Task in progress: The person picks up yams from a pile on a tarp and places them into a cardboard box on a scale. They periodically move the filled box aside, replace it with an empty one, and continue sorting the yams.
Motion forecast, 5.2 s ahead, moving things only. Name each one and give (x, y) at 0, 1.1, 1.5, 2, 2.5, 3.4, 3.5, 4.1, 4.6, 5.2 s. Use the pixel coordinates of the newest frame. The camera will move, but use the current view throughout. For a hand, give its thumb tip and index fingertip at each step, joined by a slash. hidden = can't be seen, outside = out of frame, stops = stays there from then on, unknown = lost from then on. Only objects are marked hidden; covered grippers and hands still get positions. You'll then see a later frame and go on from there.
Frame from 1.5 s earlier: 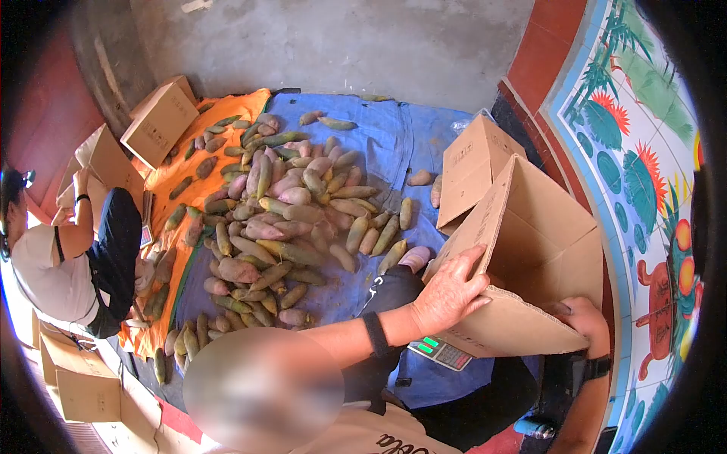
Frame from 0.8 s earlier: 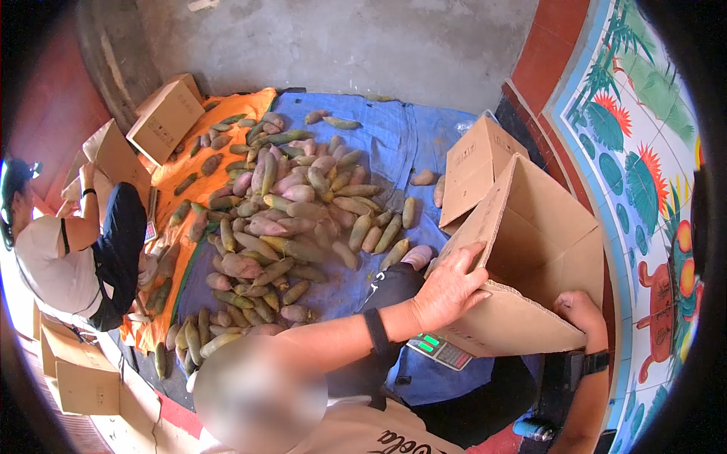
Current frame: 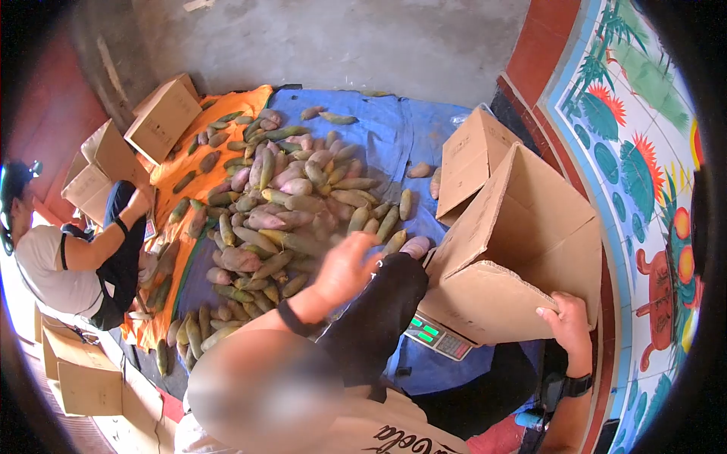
large pink yam: hidden (266, 326) (266, 326) (258, 328) (282, 314) (440, 209) (490, 223) (513, 268) hidden hidden
left hand: (378, 258)/(376, 244) (254, 348)/(250, 339) (260, 335)/(256, 319) (281, 328)/(277, 321) (274, 327)/(268, 317) (432, 235)/(410, 186) (481, 254)/(464, 193) (513, 277)/(505, 260) (506, 277)/(506, 262) (286, 276)/(285, 268)
right hand: (542, 313)/(554, 308) (519, 358)/(525, 345) (498, 366)/(502, 356) (495, 367)/(498, 358) (494, 365)/(497, 356) (507, 365)/(515, 357) (525, 364)/(538, 354) (535, 321)/(555, 309) (537, 314)/(556, 303) (544, 317)/(563, 305)

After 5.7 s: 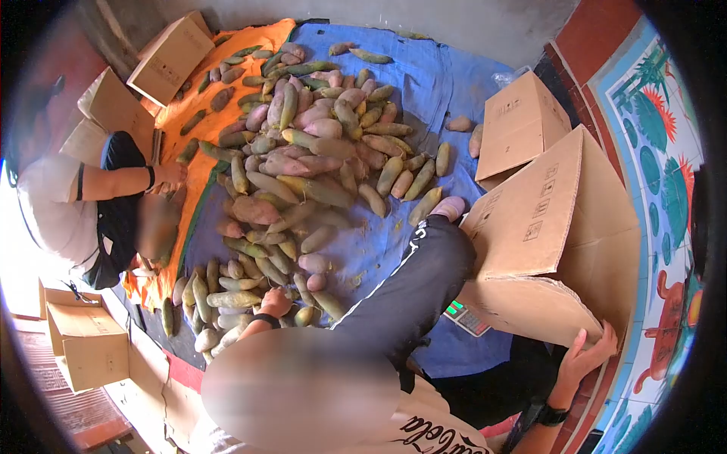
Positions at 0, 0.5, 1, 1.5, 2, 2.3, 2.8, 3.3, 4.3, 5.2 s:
plump purple yam with a yellow tip: (315, 263) (315, 263) (312, 257) (311, 259) (433, 192) (591, 248) hidden hidden hidden hidden
left hand: (287, 299)/(285, 292) (324, 278)/(322, 263) (322, 268)/(324, 259) (322, 274)/(317, 258) (431, 216)/(417, 173) (569, 285)/(591, 222) (536, 295)/(552, 281) (318, 256)/(318, 253) (321, 287)/(325, 273) (325, 287)/(317, 275)

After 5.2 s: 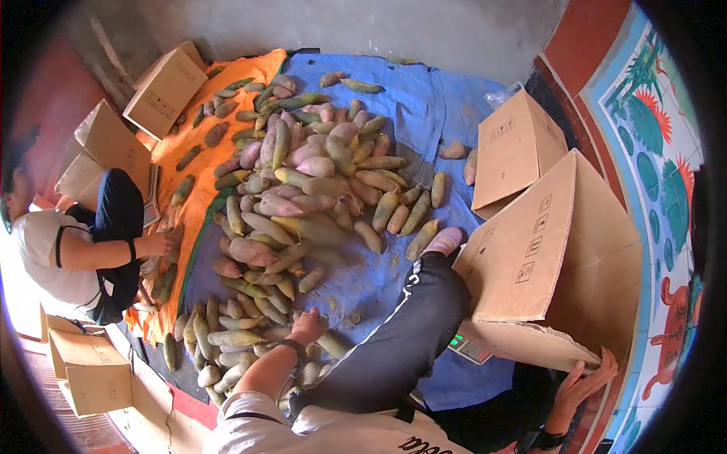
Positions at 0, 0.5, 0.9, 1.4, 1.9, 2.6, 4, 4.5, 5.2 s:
short round purplish yam: (310, 319) (403, 270) (543, 305) (557, 311) hidden hidden hidden hidden hidden
long olive-green yam: (333, 345) (333, 345) (333, 345) (333, 345) (333, 345) (333, 345) (333, 345) (332, 352) (337, 315)
left hand: (324, 326)/(316, 313) (403, 289)/(390, 257) (521, 338)/(545, 297) (538, 339)/(567, 310) (421, 297)/(424, 276) (313, 338)/(315, 326) (326, 354)/(319, 346) (331, 349)/(325, 347) (325, 316)/(315, 309)

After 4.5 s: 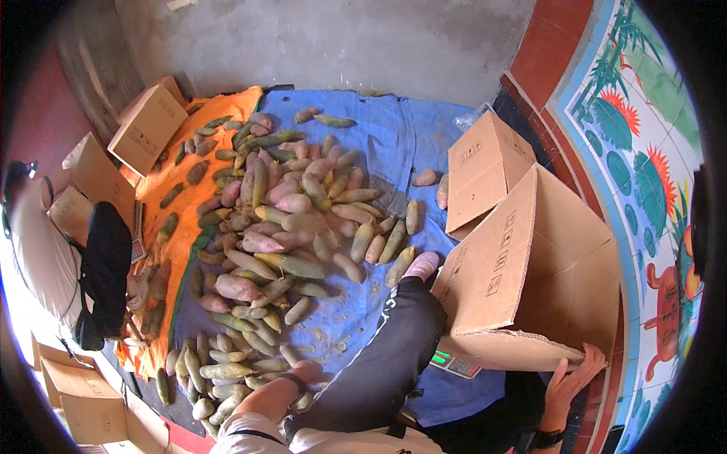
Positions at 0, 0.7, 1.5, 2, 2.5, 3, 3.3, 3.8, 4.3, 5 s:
long olive-green yam: (321, 379) (323, 343) (328, 348) (452, 261) (568, 339) hidden hidden hidden hidden hidden
left hand: (321, 377)/(315, 375) (312, 345)/(302, 339) (321, 341)/(304, 341) (373, 279)/(372, 278) (539, 324)/(527, 309) (377, 309)/(377, 291) (290, 335)/(288, 332) (284, 377)/(281, 372) (302, 393)/(306, 382) (299, 386)/(299, 383)

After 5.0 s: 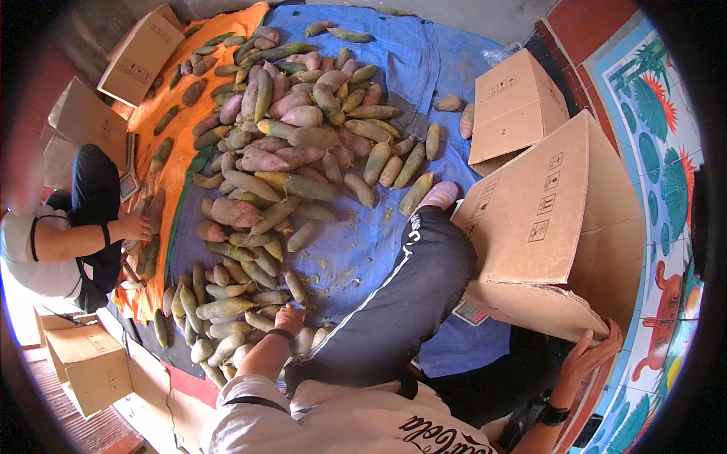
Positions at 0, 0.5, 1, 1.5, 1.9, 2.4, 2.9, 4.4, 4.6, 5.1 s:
small slender brown yam: (295, 287) (310, 269) (326, 259) stops
left hand: (300, 321)/(300, 317) (302, 271)/(302, 267) (299, 269)/(293, 254) (301, 268)/(288, 245) (262, 297)/(258, 287) (247, 308)/(245, 304) (260, 282)/(255, 277) (568, 296)/(580, 285) (535, 277)/(548, 268) (288, 266)/(284, 265)

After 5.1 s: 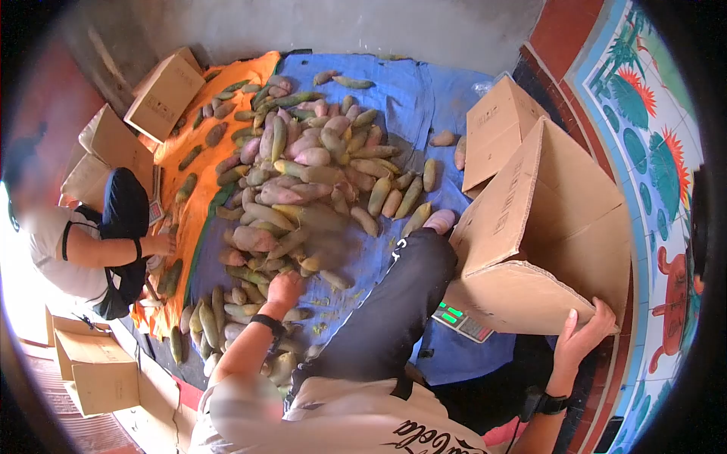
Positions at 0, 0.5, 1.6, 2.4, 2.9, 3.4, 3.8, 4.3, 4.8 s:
thick yellowish-brown yam: (288, 344) (288, 344) (297, 342) (418, 199) (580, 268) hidden hidden hidden hidden
left hand: (300, 283)/(297, 283) (280, 348)/(280, 339) (290, 344)/(288, 340) (384, 226)/(377, 251) (553, 270)/(532, 275) (447, 255)/(453, 244) (307, 299)/(304, 296) (293, 356)/(291, 347) (302, 361)/(305, 357)

